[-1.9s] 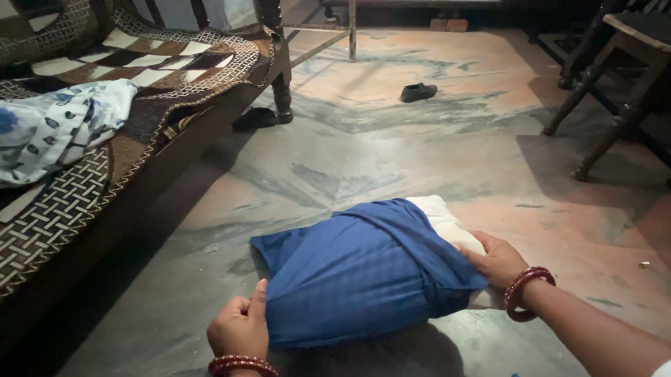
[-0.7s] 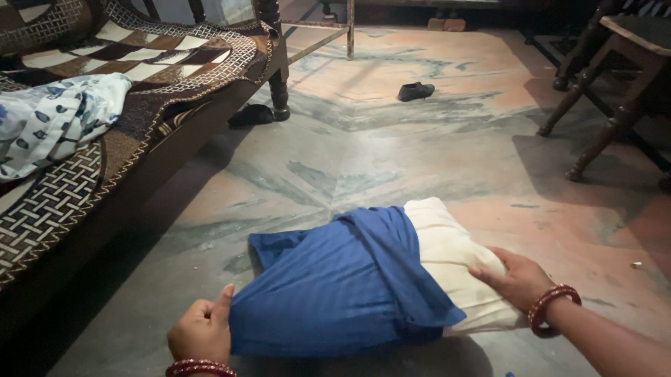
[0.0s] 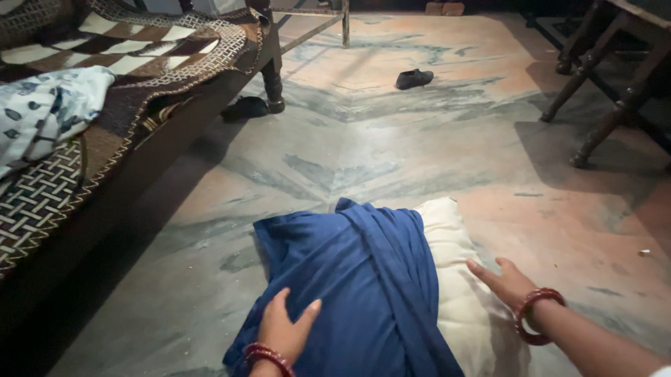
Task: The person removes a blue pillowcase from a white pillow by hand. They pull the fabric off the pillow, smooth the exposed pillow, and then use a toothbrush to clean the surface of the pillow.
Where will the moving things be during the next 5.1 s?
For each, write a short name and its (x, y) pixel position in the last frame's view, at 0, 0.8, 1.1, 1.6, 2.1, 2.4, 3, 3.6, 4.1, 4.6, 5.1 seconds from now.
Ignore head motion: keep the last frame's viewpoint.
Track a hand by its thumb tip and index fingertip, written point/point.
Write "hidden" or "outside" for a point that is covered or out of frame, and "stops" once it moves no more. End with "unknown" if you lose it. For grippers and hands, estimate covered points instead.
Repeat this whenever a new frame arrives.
blue pillowcase: (341, 291) (319, 286) (314, 277) (310, 294) (307, 297) (316, 303) (346, 306) (319, 251) (299, 261) (296, 274) (292, 276)
white pillow: (459, 291) (419, 288) (418, 279) (415, 282) (423, 284) (429, 287) (445, 296) (429, 223) (409, 245) (398, 266) (394, 263)
left hand: (313, 302)/(283, 291) (281, 285)/(260, 296) (248, 293)/(255, 303) (209, 308)/(216, 319) (190, 304)/(199, 317) (220, 312)/(223, 322) (293, 291)/(265, 281) (236, 218)/(268, 220) (241, 264)/(261, 271) (312, 317)/(266, 306) (270, 300)/(257, 302)
right hand: (471, 263)/(500, 260) (416, 271)/(423, 255) (420, 267)/(422, 253) (429, 263)/(424, 254) (452, 267)/(449, 265) (456, 280)/(452, 276) (441, 246)/(477, 235) (451, 171)/(457, 166) (462, 246)/(450, 236) (409, 298)/(450, 264) (408, 278)/(417, 269)

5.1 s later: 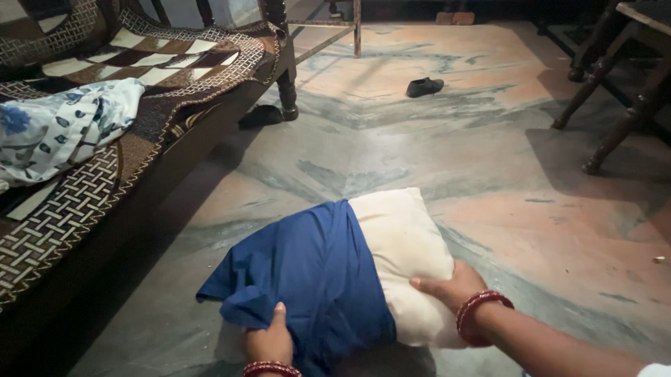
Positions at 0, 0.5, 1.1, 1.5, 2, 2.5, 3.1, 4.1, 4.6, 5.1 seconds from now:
white pillow: (401, 268) (409, 262) (412, 261) (411, 262) (413, 265) (422, 283) (424, 302) (405, 273) (415, 276) (434, 276)
left hand: (281, 304)/(268, 306) (262, 290)/(252, 293) (251, 289)/(241, 292) (251, 292)/(243, 300) (247, 292)/(239, 299) (259, 313)/(240, 310) (324, 284)/(296, 292) (248, 268)/(267, 280) (216, 292)/(251, 302) (208, 302)/(236, 307)
right hand: (414, 282)/(423, 274) (431, 260)/(442, 248) (441, 259)/(453, 244) (443, 261)/(453, 245) (450, 263)/(458, 249) (470, 289)/(475, 274) (445, 261)/(480, 252) (431, 238)/(447, 230) (453, 230)/(454, 225) (487, 238)/(484, 238)

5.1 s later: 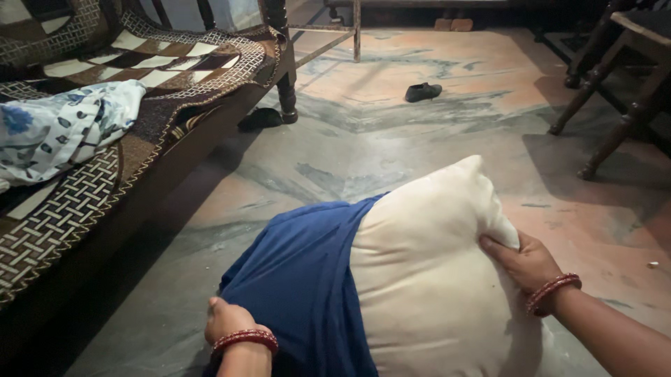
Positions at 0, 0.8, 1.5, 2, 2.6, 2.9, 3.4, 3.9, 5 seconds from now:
blue pillowcase: (299, 288) (271, 215) (304, 290) (307, 290) (300, 288) (296, 289) (292, 292) (288, 303) (271, 294)
white pillow: (430, 278) (405, 187) (401, 279) (397, 273) (390, 265) (391, 267) (394, 270) (403, 281) (404, 289)
left hand: (206, 301)/(234, 307) (238, 222)/(219, 201) (298, 324)/(257, 334) (286, 315)/(273, 318) (252, 301)/(248, 308) (239, 303)/(237, 310) (235, 303)/(234, 311) (228, 312)/(227, 323) (318, 329)/(283, 314)
right hand: (482, 241)/(480, 240) (453, 192)/(455, 161) (420, 306)/(455, 283) (424, 306)/(435, 300) (435, 282)/(441, 270) (442, 282)/(449, 271) (453, 283)/(459, 273) (466, 290)/(473, 282) (458, 287)/(487, 259)

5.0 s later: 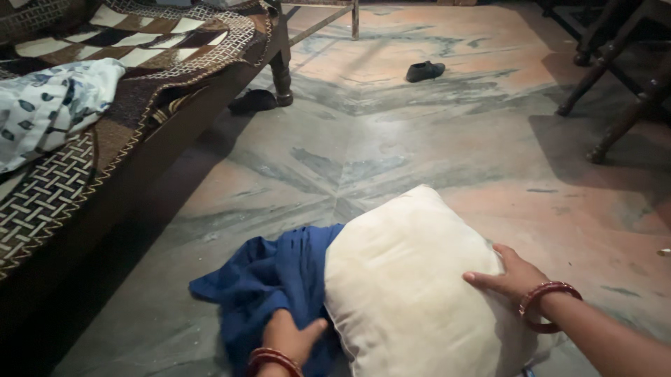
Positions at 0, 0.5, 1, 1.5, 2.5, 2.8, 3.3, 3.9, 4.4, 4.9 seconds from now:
blue pillowcase: (273, 288) (281, 282) (254, 250) (320, 233) (338, 174) (354, 153) (361, 91) (348, 141) (367, 161) (330, 182)
white pillow: (421, 291) (409, 284) (439, 289) stops
left hand: (322, 324)/(285, 308) (278, 275)/(270, 277) (276, 215)/(280, 203) (297, 201)/(317, 186) (357, 69)/(364, 48) (374, 106)/(303, 69) (295, 175)/(285, 184) (308, 93)/(319, 86) (318, 192)/(323, 191) (286, 168)/(332, 166)
right hand: (469, 279)/(498, 248) (450, 304)/(467, 245) (411, 271)/(422, 231) (382, 227)/(380, 219) (363, 169)/(368, 105) (384, 153)/(377, 128) (428, 19)/(401, 14) (366, 218)/(369, 148) (434, 138)/(419, 144) (351, 193)/(345, 148)

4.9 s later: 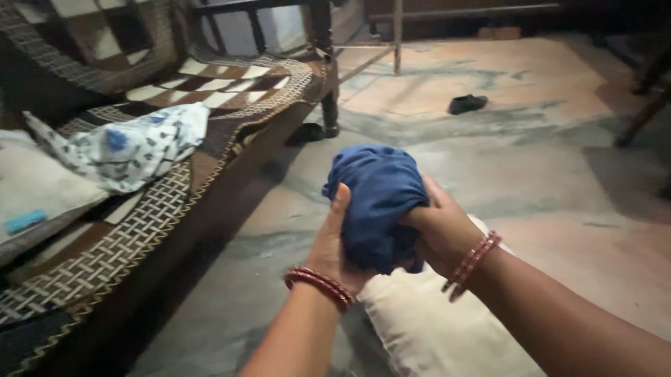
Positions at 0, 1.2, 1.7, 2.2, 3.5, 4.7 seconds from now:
blue pillowcase: (375, 204) (80, 120) (139, 120) stops
white pillow: (446, 319) (446, 319) (446, 319) (449, 305) (403, 300) (403, 300)
left hand: (343, 189)/(378, 189) (68, 87)/(66, 122) (322, 216)/(328, 219) (392, 303)/(377, 305) (410, 350)/(392, 305) (425, 341)/(396, 296)
right hand: (394, 211)/(390, 174) (228, 219)/(234, 184) (372, 244)/(368, 228) (516, 294)/(536, 273) (426, 342)/(417, 300) (427, 344)/(423, 307)

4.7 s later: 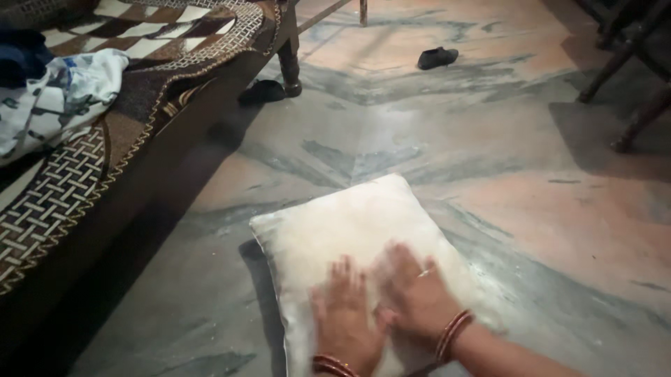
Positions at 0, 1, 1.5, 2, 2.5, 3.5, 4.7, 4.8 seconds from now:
left hand: (392, 316)/(360, 271) (397, 339)/(375, 284) (347, 290)/(312, 255) (382, 282)/(351, 242) (299, 264)/(261, 248) (286, 215)/(260, 198) (363, 232)/(340, 208) (355, 243)/(328, 217)
right hand: (394, 316)/(389, 277) (384, 335)/(373, 288) (395, 241)/(412, 208) (353, 298)/(340, 250) (399, 206)/(415, 190) (384, 172)/(394, 155) (341, 248)/(330, 217) (344, 243)/(340, 211)

